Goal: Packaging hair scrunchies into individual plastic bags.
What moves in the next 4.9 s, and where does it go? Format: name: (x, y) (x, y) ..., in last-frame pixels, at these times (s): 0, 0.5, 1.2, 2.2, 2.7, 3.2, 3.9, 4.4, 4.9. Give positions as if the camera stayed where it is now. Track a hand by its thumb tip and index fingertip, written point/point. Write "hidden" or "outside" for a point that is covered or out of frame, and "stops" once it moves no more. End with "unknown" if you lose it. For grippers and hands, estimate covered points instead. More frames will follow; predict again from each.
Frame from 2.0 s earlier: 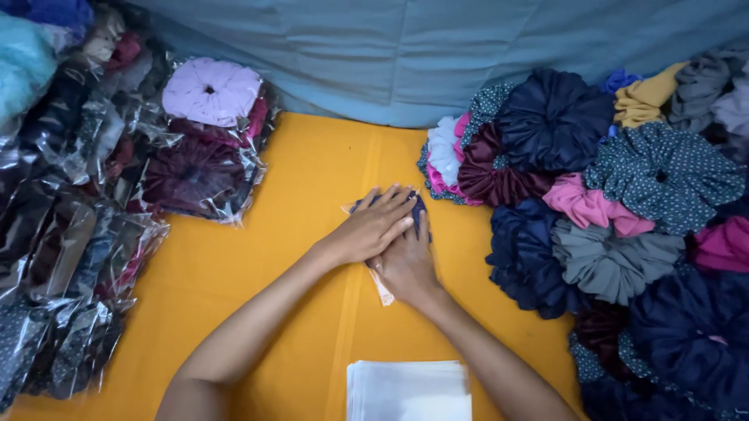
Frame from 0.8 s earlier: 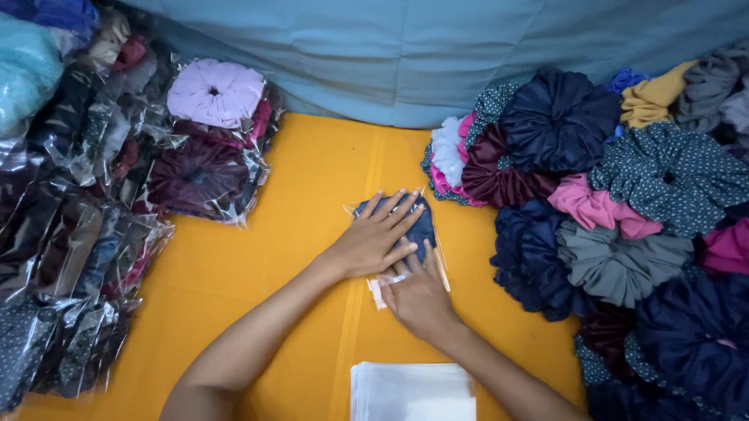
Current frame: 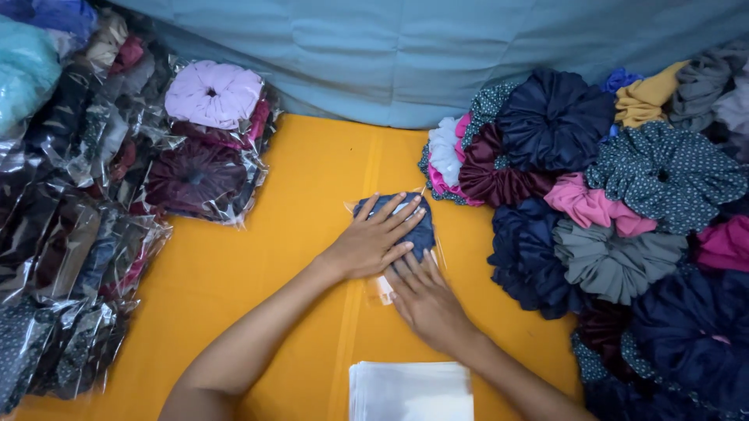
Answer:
left hand: (411, 247)/(426, 211) (413, 252)/(433, 229) (409, 254)/(430, 235) (411, 271)/(429, 238) (387, 274)/(395, 270) (358, 286)/(372, 268) (365, 264)/(356, 257) (371, 275)/(375, 260) (359, 257)/(368, 241)
right hand: (391, 294)/(383, 264) (395, 302)/(382, 281) (447, 260)/(448, 242) (438, 277)/(432, 276) (435, 269)/(435, 268) (437, 261)/(437, 255) (437, 260)/(439, 258) (435, 273)/(428, 247) (439, 261)/(425, 240)

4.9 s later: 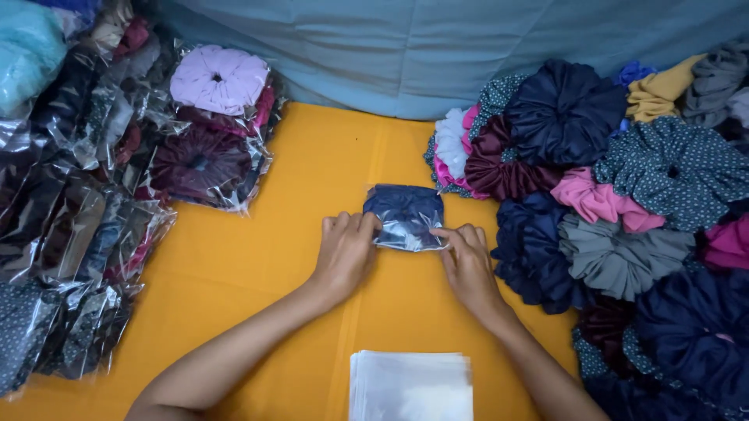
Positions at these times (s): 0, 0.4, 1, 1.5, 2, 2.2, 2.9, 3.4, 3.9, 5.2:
navy scrunchie in clear plastic bag: (405, 218) (407, 228) (411, 253) (414, 253) (415, 253) (416, 253) (413, 253) stops
left hand: (366, 246)/(375, 230) (383, 225)/(375, 214) (382, 224)/(376, 214) (413, 247)/(408, 210) (414, 251)/(407, 212) (414, 251)/(407, 212) (415, 252)/(407, 214) (415, 252)/(408, 214) (415, 252)/(408, 214) (363, 214)/(365, 198)
right hand: (446, 253)/(432, 231) (457, 224)/(451, 221) (448, 225)/(447, 227) (446, 225)/(445, 226) (442, 227)/(444, 222) (446, 226)/(448, 219) (437, 241)/(432, 215) (415, 264)/(418, 227) (415, 266)/(418, 228) (406, 264)/(418, 225)

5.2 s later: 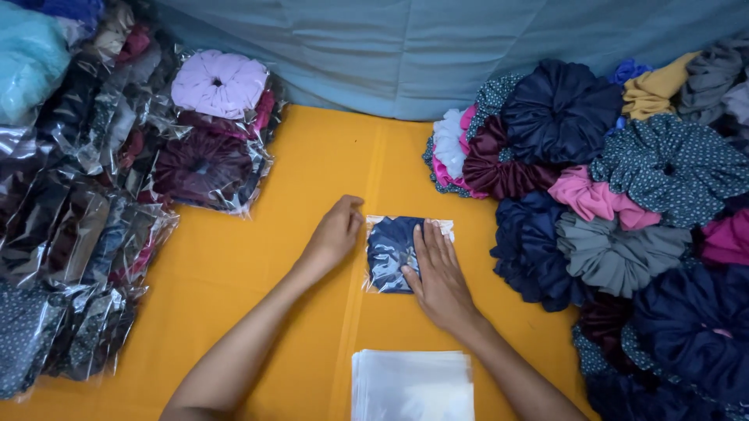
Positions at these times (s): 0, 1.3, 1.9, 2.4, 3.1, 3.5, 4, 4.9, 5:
left hand: (360, 218)/(362, 203) (371, 233)/(366, 230) (365, 222)/(364, 221) (365, 224)/(362, 213) (367, 225)/(369, 217) (404, 257)/(401, 220) stops

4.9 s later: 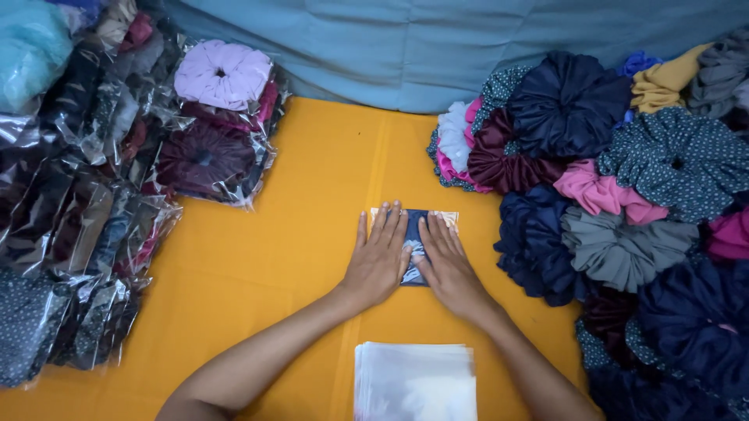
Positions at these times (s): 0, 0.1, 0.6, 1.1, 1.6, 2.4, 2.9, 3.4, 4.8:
navy scrunchie in clear plastic bag: (413, 247) (414, 248) (415, 248) (405, 244) (300, 202) (203, 156) (200, 154) (198, 154) (202, 150)
navy satin scrunchie: (705, 326) (705, 326) (705, 326) (705, 326) (705, 326) (705, 326) (705, 326) (705, 326) (738, 332)
left hand: (409, 247)/(406, 213) (410, 247)/(407, 214) (385, 225)/(383, 200) (367, 214)/(363, 205) (258, 153)/(254, 146) (207, 159)/(190, 128) (201, 161)/(187, 128) (205, 154)/(200, 119) (596, 346)/(620, 350)
right hand: (416, 259)/(418, 220) (423, 254)/(420, 220) (435, 248)/(452, 199) (428, 242)/(441, 206) (328, 203)/(337, 179) (224, 148)/(241, 131) (250, 144)/(258, 135) (335, 210)/(329, 193) (714, 380)/(727, 375)

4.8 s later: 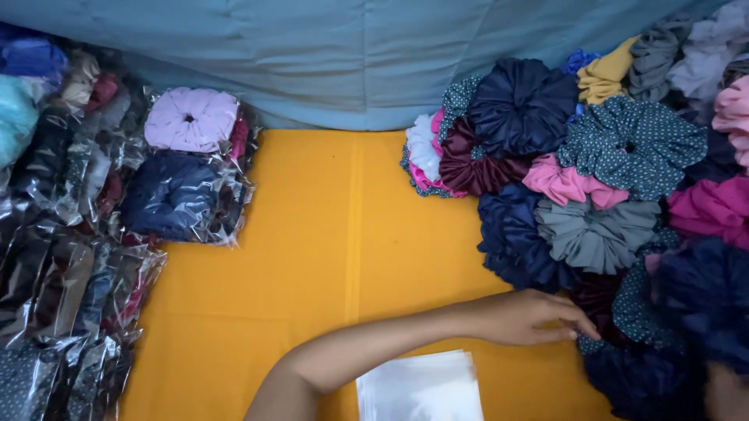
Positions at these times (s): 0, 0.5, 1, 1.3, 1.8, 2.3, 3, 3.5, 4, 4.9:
navy satin scrunchie: (708, 302) (504, 260) (387, 235) (384, 235) (383, 247) (400, 242) (406, 235) (416, 236) (411, 240) (399, 241)
left hand: (575, 336)/(597, 337) (442, 216)/(464, 223) (380, 228)/(371, 214) (368, 227)/(369, 198) (371, 226)/(355, 224) (372, 230)/(373, 228) (371, 259)/(387, 242) (382, 263)/(384, 265) (386, 280)/(394, 263) (386, 278)/(387, 271)
right hand: (701, 352)/(711, 345) (512, 285)/(520, 253) (435, 250)/(397, 233) (435, 251)/(407, 234) (389, 291)/(380, 265) (391, 287)/(381, 244) (391, 274)/(379, 251) (405, 288)/(409, 270) (408, 280)/(405, 274) (394, 295)/(398, 282)

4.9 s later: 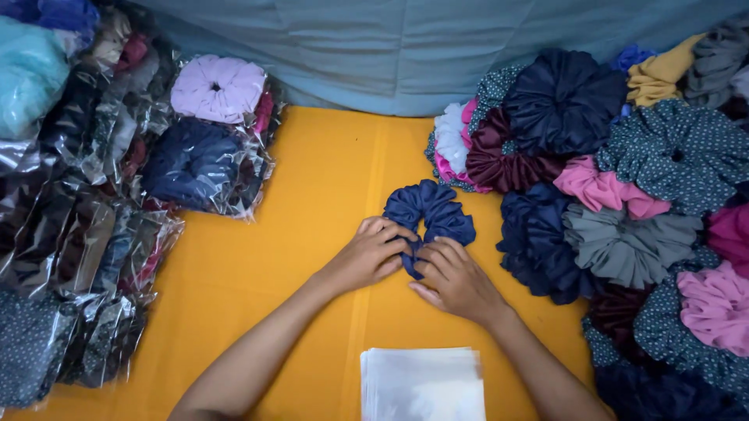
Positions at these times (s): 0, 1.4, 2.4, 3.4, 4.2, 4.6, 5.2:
left hand: (405, 261)/(407, 255) (398, 247)/(407, 245) (418, 264)/(412, 251) (407, 260)/(405, 255) (402, 257)/(403, 252) (406, 257)/(403, 250) (394, 256)/(407, 250)
right hand: (413, 280)/(418, 267) (423, 271)/(423, 249) (434, 267)/(440, 264) (433, 264)/(440, 265) (435, 262)/(428, 262) (423, 263)/(431, 263) (428, 267)/(433, 260)

